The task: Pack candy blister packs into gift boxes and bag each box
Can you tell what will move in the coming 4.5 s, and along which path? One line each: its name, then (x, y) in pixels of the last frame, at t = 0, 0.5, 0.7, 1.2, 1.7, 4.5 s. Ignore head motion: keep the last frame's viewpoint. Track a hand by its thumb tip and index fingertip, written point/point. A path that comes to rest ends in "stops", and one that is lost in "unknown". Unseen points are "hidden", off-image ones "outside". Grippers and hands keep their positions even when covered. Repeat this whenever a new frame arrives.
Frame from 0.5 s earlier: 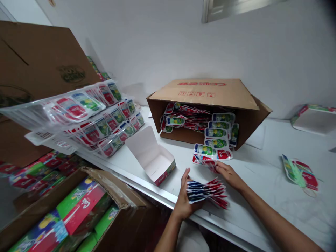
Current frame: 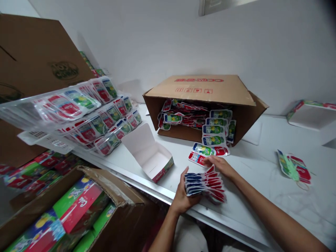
stack of candy blister packs: (205, 185) (206, 188) (206, 189) (208, 189) (207, 188) (210, 190)
green Sprite candy pack: (204, 149) (204, 152) (204, 167) hidden hidden hidden
left hand: (203, 200)/(191, 172) (204, 203)/(198, 182) (203, 200)/(196, 176) (205, 201)/(199, 181) (203, 201)/(197, 175) (204, 206)/(195, 174)
right hand: (207, 162)/(201, 161) (206, 165)/(203, 165) (213, 170)/(207, 172) (216, 162)/(214, 155) (216, 171)/(212, 180) (219, 166)/(212, 176)

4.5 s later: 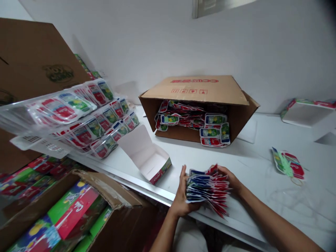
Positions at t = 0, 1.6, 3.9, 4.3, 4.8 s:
stack of candy blister packs: (207, 189) (207, 182) (167, 168) (186, 169) (189, 181)
Cola and Sprite gift box: (155, 165) (155, 165) (164, 178) (187, 178) (190, 186)
left hand: (201, 206)/(192, 174) (204, 206)/(186, 164) (171, 188)/(162, 181) (170, 167)/(175, 163) (194, 204)/(189, 192)
right hand: (215, 165)/(209, 175) (215, 200)/(217, 162) (168, 162)/(165, 151) (184, 165)/(180, 151) (200, 202)/(182, 175)

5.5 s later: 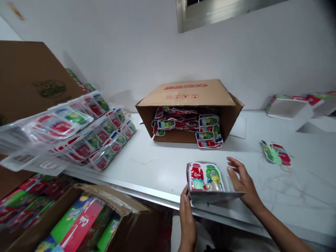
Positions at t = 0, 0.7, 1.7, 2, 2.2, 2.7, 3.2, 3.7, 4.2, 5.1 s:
stack of candy blister packs: (205, 177) (211, 180) (209, 179) (204, 167) hidden hidden hidden hidden hidden hidden
Cola and Sprite gift box: (206, 185) (212, 184) (213, 184) (215, 185) (213, 182) (208, 183) (209, 184) (209, 185) (212, 183) (212, 184)
left hand: (183, 192)/(189, 184) (198, 177)/(187, 170) (200, 198)/(206, 183) (209, 200)/(207, 181) (206, 192)/(199, 177) (196, 173)/(192, 168) (196, 174)/(191, 170) (196, 170)/(191, 166) (195, 165)/(197, 167) (199, 163)/(199, 163)
right hand: (227, 169)/(225, 159) (228, 168)/(219, 166) (222, 176)/(213, 167) (238, 198)/(220, 172) (227, 189)/(218, 172) (218, 180)/(206, 170) (201, 169)/(196, 166) (200, 170)/(196, 168) (213, 162)/(209, 163) (210, 159)/(210, 164)

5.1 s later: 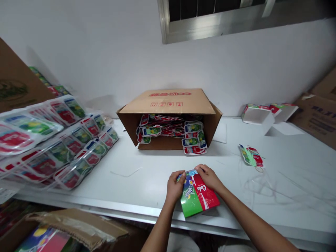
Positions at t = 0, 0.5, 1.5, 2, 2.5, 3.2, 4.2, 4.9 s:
Cola and Sprite gift box: (198, 193) (200, 186) (200, 181) (198, 183) (201, 189) stops
clear plastic bag: hidden hidden (220, 127) (258, 112) (203, 152) (197, 169) (190, 161) (184, 130)
left hand: (185, 172)/(185, 172) (191, 170)/(189, 161) (200, 167)/(202, 171) (198, 168)/(197, 167) (198, 176)/(195, 167) (179, 184)/(175, 194) (171, 171)/(164, 160) (165, 143)/(162, 135)
right hand: (196, 167)/(196, 172) (216, 177)/(212, 176) (216, 132)/(217, 132) (257, 114)/(253, 116) (224, 149)/(220, 153) (224, 182)/(221, 174) (215, 163)/(210, 165) (202, 144)/(198, 138)

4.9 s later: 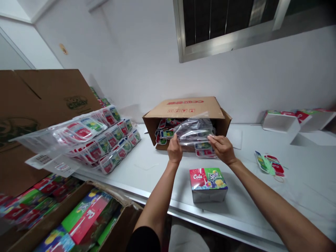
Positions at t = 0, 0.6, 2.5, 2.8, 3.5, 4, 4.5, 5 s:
clear plastic bag: (194, 131) (200, 151) (213, 181) (211, 178) (223, 183) (219, 183) (221, 183) (223, 185)
left hand: (178, 142)/(176, 135) (190, 172)/(174, 157) (201, 194)/(193, 168) (202, 196)/(194, 172) (202, 186)/(192, 167) (204, 188)/(191, 169) (206, 190)/(190, 167) (205, 191)/(191, 169)
right hand: (211, 144)/(207, 139) (225, 171)/(218, 166) (222, 195)/(222, 165) (226, 181)/(217, 169) (242, 183)/(234, 181) (226, 177)/(224, 171) (233, 183)/(225, 176) (233, 190)/(232, 191)

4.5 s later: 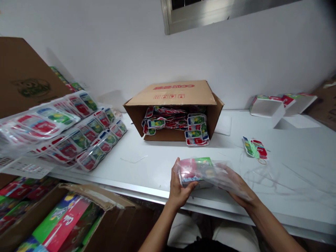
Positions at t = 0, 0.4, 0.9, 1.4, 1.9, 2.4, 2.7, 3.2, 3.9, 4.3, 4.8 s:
Cola and Sprite gift box: (197, 172) (198, 173) (197, 171) (199, 172) (198, 172) (193, 168) stops
clear plastic bag: (211, 177) (213, 179) (206, 174) (205, 172) (199, 171) (193, 168) (193, 167) (192, 169) stops
left hand: (195, 182)/(179, 161) (195, 184)/(180, 163) (194, 185)/(180, 160) (194, 189)/(176, 159) (191, 185)/(181, 164) (189, 170)/(183, 162) (188, 177)/(182, 169) (187, 176)/(178, 165) (179, 190)/(179, 198) (180, 201)/(179, 210) (179, 205)/(183, 210)
right hand: (222, 174)/(215, 167) (222, 181)/(221, 181) (215, 184)/(219, 150) unknown

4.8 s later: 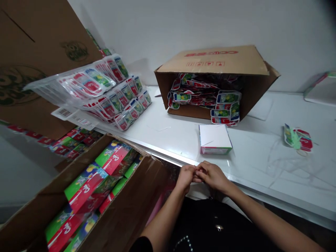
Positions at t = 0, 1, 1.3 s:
left hand: (199, 167)/(201, 171) (186, 158)/(189, 160) (191, 157)/(205, 152)

